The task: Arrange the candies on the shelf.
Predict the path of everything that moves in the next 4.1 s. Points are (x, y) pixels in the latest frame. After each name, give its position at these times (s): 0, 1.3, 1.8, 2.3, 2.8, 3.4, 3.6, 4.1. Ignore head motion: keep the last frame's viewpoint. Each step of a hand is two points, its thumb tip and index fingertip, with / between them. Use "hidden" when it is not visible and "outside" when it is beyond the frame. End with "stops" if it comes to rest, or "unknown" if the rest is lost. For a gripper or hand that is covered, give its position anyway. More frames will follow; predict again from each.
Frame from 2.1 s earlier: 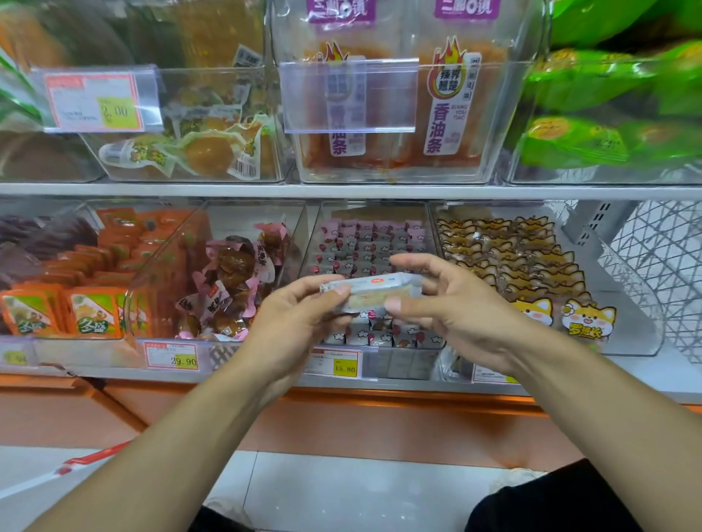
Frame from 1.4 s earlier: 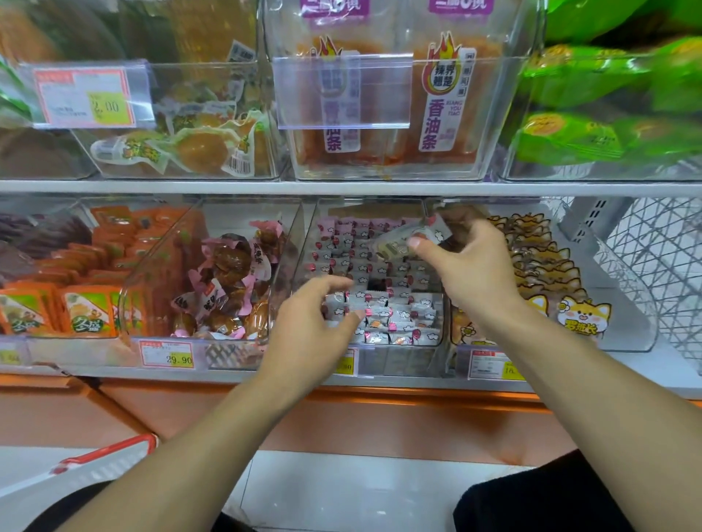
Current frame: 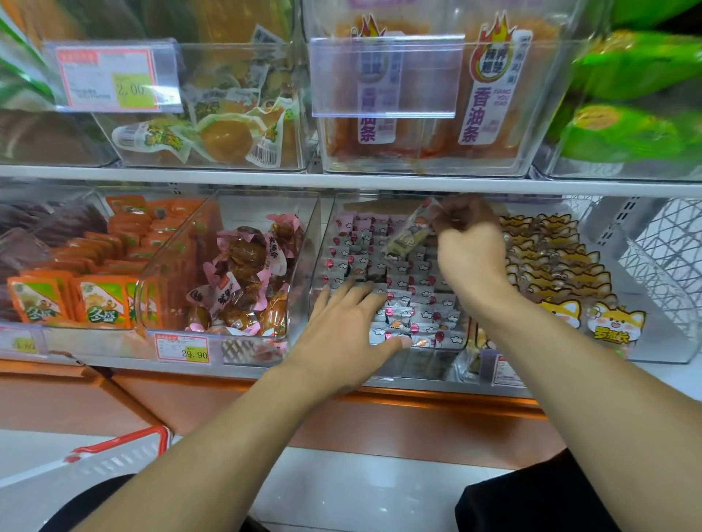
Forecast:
small white wrapped candy bar: (412, 234) (399, 288) (387, 286) (422, 233) (381, 250) hidden hidden hidden
left hand: (410, 333)/(386, 286) (372, 280)/(384, 287) (389, 305)/(368, 263) (376, 307)/(364, 277) (398, 341)/(365, 282) (411, 346)/(366, 276) (414, 349)/(367, 282) (403, 338)/(362, 274)
right hand: (431, 202)/(437, 207) (408, 311)/(409, 270) (406, 284)/(400, 277) (421, 238)/(443, 220) (378, 258)/(381, 234) (369, 275)/(352, 273) (368, 267)/(353, 268) (413, 207)/(408, 205)

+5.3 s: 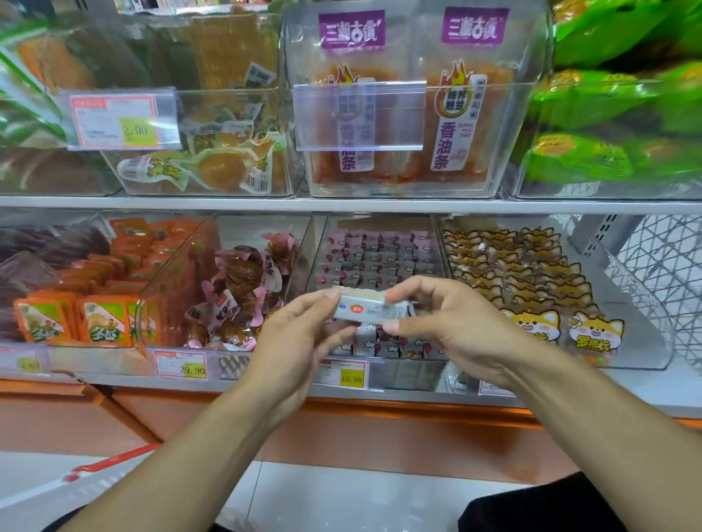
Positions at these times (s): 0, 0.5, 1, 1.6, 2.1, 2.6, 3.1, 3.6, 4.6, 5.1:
small white wrapped candy bar: (371, 308) (374, 290) (360, 313) (359, 253) hidden hidden hidden hidden hidden hidden
small white wrapped candy bar: hidden hidden hidden hidden hidden (329, 265) (342, 276) (367, 300) (368, 310) (374, 285)
left hand: (336, 290)/(349, 292) (349, 308)/(344, 291) (351, 305)/(366, 291) (368, 326)/(345, 288) (379, 369)/(358, 305) (372, 369)/(358, 308) (308, 295)/(301, 286) (332, 299)/(322, 303) (357, 320)/(345, 294) (342, 316)/(327, 295)
right hand: (380, 330)/(382, 298) (390, 302)/(395, 287) (372, 290)/(379, 266) (361, 253)/(368, 230) (358, 289)/(355, 303) (333, 255)/(332, 255) (382, 259)/(378, 257) (403, 272)/(391, 283) (392, 297)/(382, 298) (392, 273)/(398, 268)

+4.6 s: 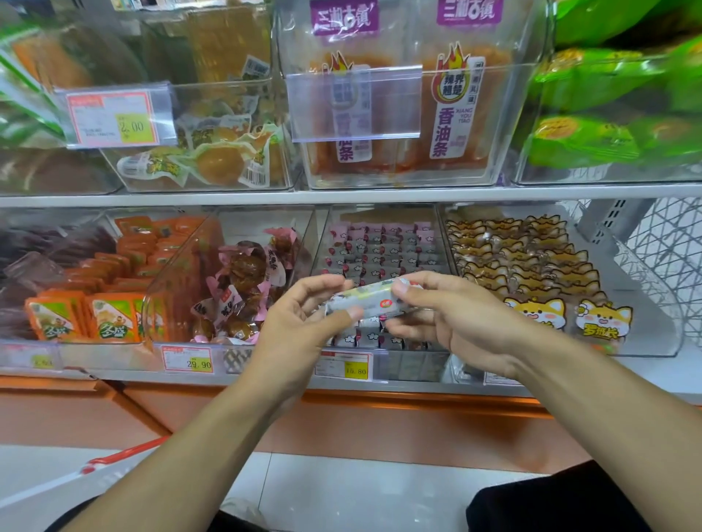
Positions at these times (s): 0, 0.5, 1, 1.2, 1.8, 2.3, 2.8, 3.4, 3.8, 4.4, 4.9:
small white wrapped candy bar: (370, 302) (376, 276) (337, 264) hidden hidden hidden hidden hidden hidden hidden hidden
small white wrapped candy bar: hidden hidden hidden hidden hidden (336, 243) (327, 268) (339, 294) (345, 282) (352, 298) (339, 303)
left hand: (358, 312)/(346, 286) (345, 308)/(329, 288) (362, 358)/(354, 319) (361, 357)/(355, 321) (359, 349)/(349, 311) (347, 329)/(340, 308) (292, 282)/(297, 284) (290, 285)/(307, 288) (291, 286)/(295, 290) (302, 282)/(322, 293) (313, 306)/(311, 293)
right hand: (394, 288)/(384, 289) (393, 264)/(400, 259) (330, 267)/(337, 247) (335, 280)/(328, 280) (341, 253)/(334, 252) (343, 215)/(341, 225) (368, 261)/(364, 258) (378, 292)/(370, 292) (390, 281)/(388, 279) (373, 308)/(364, 291) (360, 288)/(354, 282)

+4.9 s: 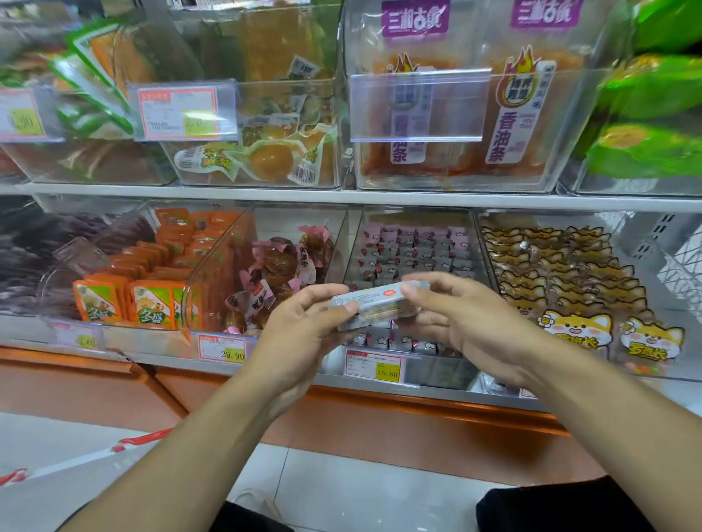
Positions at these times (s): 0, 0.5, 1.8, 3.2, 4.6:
small white wrapped candy bar: hidden hidden hidden (402, 306) (426, 252)
left hand: (354, 305)/(349, 292) (356, 305)/(348, 295) (386, 337)/(380, 325) (378, 315)/(372, 292) (396, 321)/(391, 289)
right hand: (403, 291)/(393, 284) (404, 312)/(394, 289) (396, 272)/(383, 268) (427, 289)/(415, 298) (426, 253)/(445, 239)

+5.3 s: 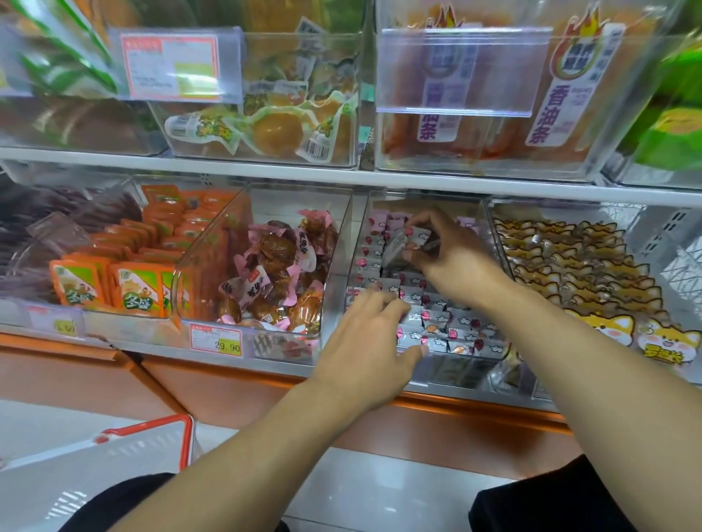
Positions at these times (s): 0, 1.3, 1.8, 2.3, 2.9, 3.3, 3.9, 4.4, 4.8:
small white wrapped candy bar: hidden (414, 249) (435, 257) (418, 295) (421, 309) (423, 313) (465, 240) (421, 249) hidden
left hand: (430, 341)/(411, 301) (400, 309)/(393, 293) (380, 288)/(370, 276) (395, 300)/(394, 289) (397, 306)/(396, 297) (391, 295)/(393, 297) (390, 307)/(384, 287) (435, 339)/(410, 286) (429, 334)/(395, 272)
right hand: (400, 250)/(405, 224) (423, 239)/(412, 244) (476, 223)/(474, 224) (463, 263)/(438, 283) (438, 332)/(435, 283) (448, 321)/(432, 297) (472, 240)/(491, 222) (420, 253)/(424, 232) (433, 269)/(407, 258)

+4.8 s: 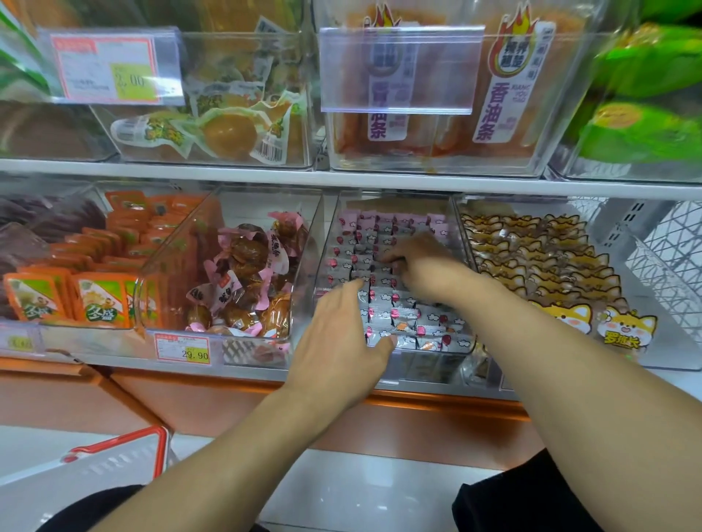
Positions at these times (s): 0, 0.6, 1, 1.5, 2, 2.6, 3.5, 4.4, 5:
small white wrapped candy bar: hidden (402, 262) (432, 239) (392, 286) (386, 263) (397, 296) (398, 284) (447, 223) (405, 264)
left hand: (398, 331)/(362, 272) (397, 333)/(380, 293) (374, 299)/(362, 272) (354, 283)/(364, 293) (336, 257)/(344, 272) (340, 264)/(346, 272) (380, 298)/(380, 272) (399, 309)/(397, 279) (416, 330)/(400, 293)
right hand: (403, 267)/(378, 257) (412, 252)/(408, 263) (460, 217)/(459, 215) (436, 290)/(433, 285) (435, 268)/(427, 263) (427, 269)/(405, 283) (423, 280)/(407, 285) (444, 231)/(466, 211) (422, 265)/(401, 254)

